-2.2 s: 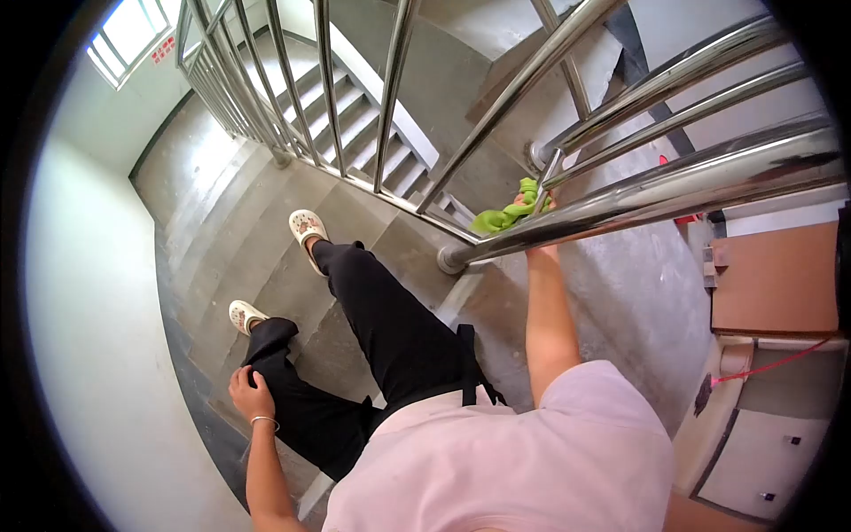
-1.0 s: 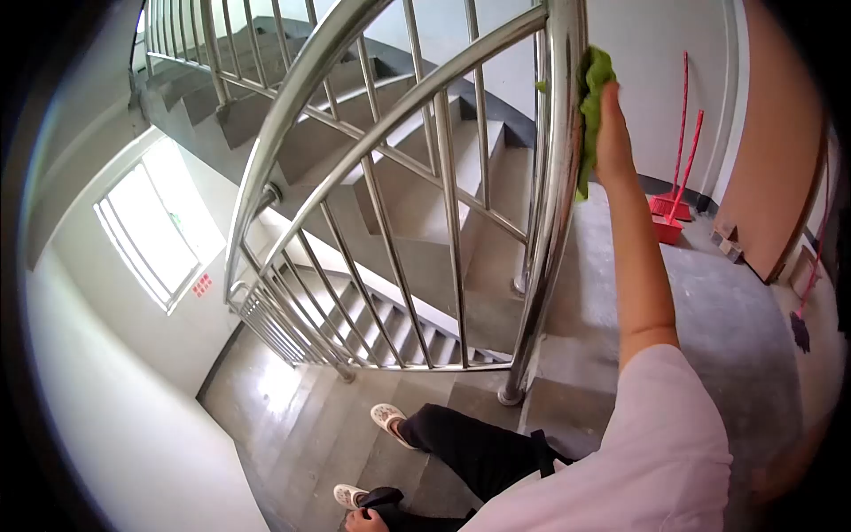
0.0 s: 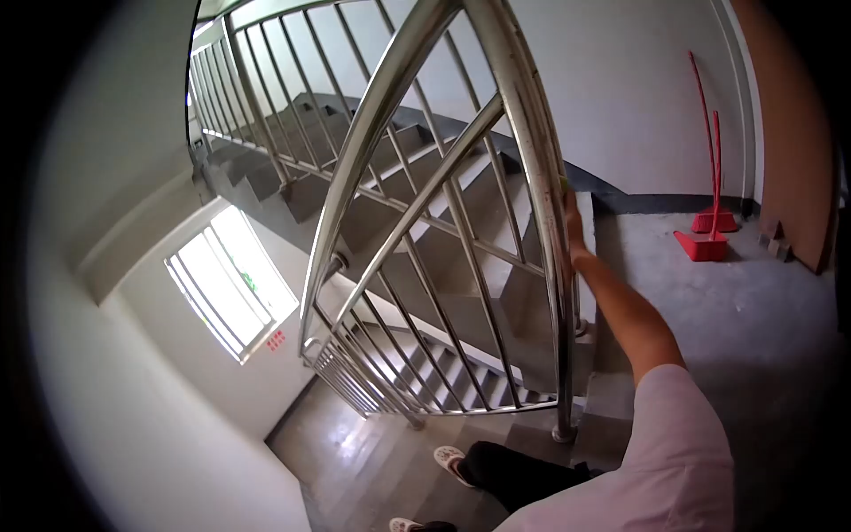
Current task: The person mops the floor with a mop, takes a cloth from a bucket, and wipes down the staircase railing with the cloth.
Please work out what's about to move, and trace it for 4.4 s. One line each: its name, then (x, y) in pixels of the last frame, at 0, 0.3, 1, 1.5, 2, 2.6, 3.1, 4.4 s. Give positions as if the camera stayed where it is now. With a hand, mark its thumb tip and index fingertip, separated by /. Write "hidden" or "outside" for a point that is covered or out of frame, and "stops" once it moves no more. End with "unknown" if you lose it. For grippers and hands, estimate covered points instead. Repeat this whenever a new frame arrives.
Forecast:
green cloth: (522, 86) (498, 54) (419, 224) (387, 272) (380, 280) (435, 184) (472, 154) (404, 229)

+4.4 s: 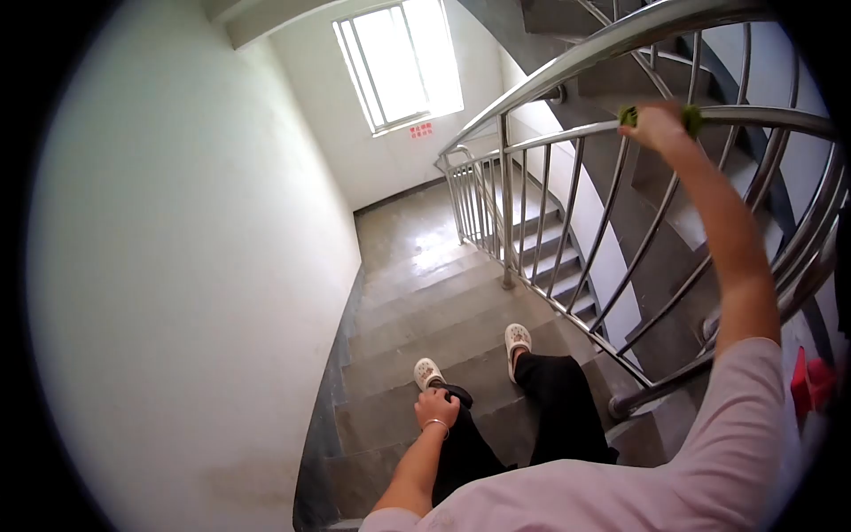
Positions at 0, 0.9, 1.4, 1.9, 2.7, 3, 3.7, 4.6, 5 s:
green cloth: (681, 121) (756, 123) (728, 136) (698, 133) (685, 133) (686, 134) (679, 135) (596, 138) (695, 122)
right hand: (621, 130)/(642, 116) (689, 95)/(723, 104) (647, 99)/(678, 109) (623, 105)/(649, 114) (614, 110)/(638, 117) (613, 109)/(637, 115) (606, 116)/(630, 118) (547, 131)/(567, 122) (662, 110)/(692, 109)

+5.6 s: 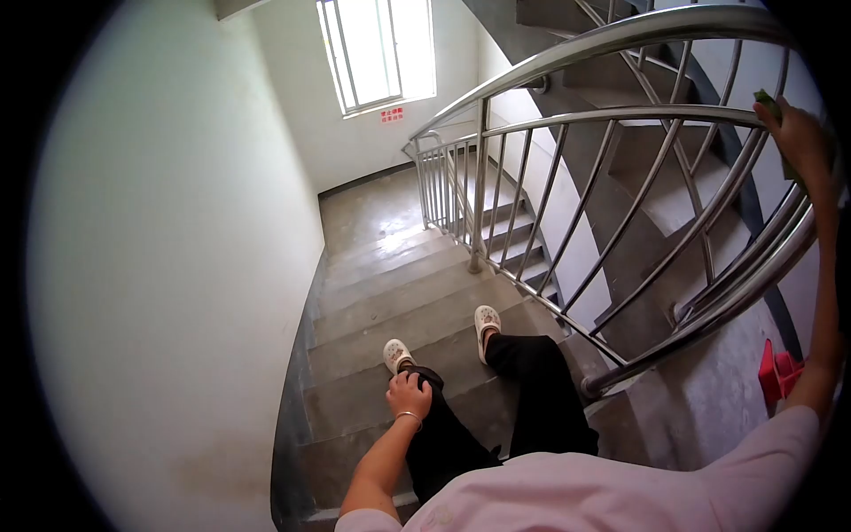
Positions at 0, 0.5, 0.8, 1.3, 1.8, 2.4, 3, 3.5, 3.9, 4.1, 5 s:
green cloth: (778, 130) (649, 120) (590, 120) (605, 119) (797, 153) (771, 144) stops
right hand: (761, 108)/(782, 111) (584, 110)/(609, 112) (543, 116)/(564, 116) (560, 122)/(581, 109) (771, 120)/(788, 104) (734, 102)/(758, 111) (707, 100)/(732, 112) stops

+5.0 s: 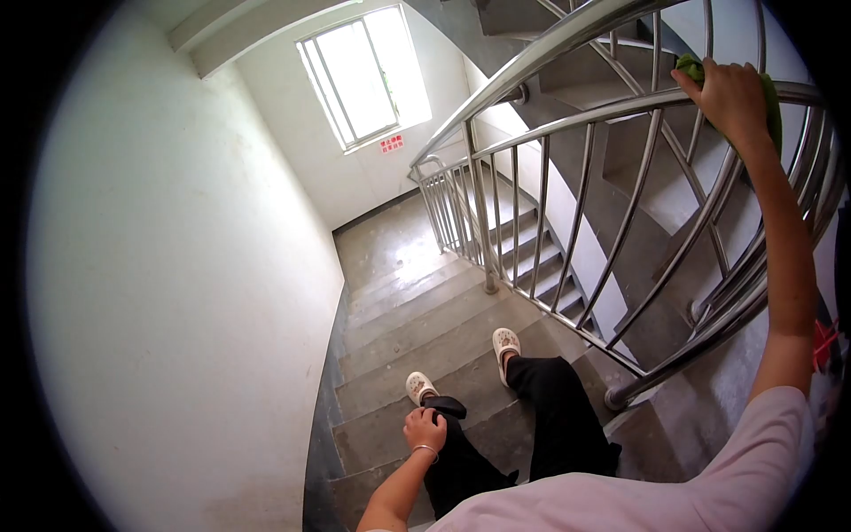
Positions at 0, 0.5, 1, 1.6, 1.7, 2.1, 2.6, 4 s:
green cloth: (763, 104) (763, 101) (640, 116) (550, 135) (550, 132) (628, 112) (800, 114) (781, 81)
right hand: (679, 71)/(712, 78) (679, 71)/(711, 81) (569, 107)/(595, 107) (509, 139)/(527, 132) (510, 142)/(527, 133) (572, 119)/(595, 103) (766, 65)/(781, 71) (761, 59)/(777, 65)

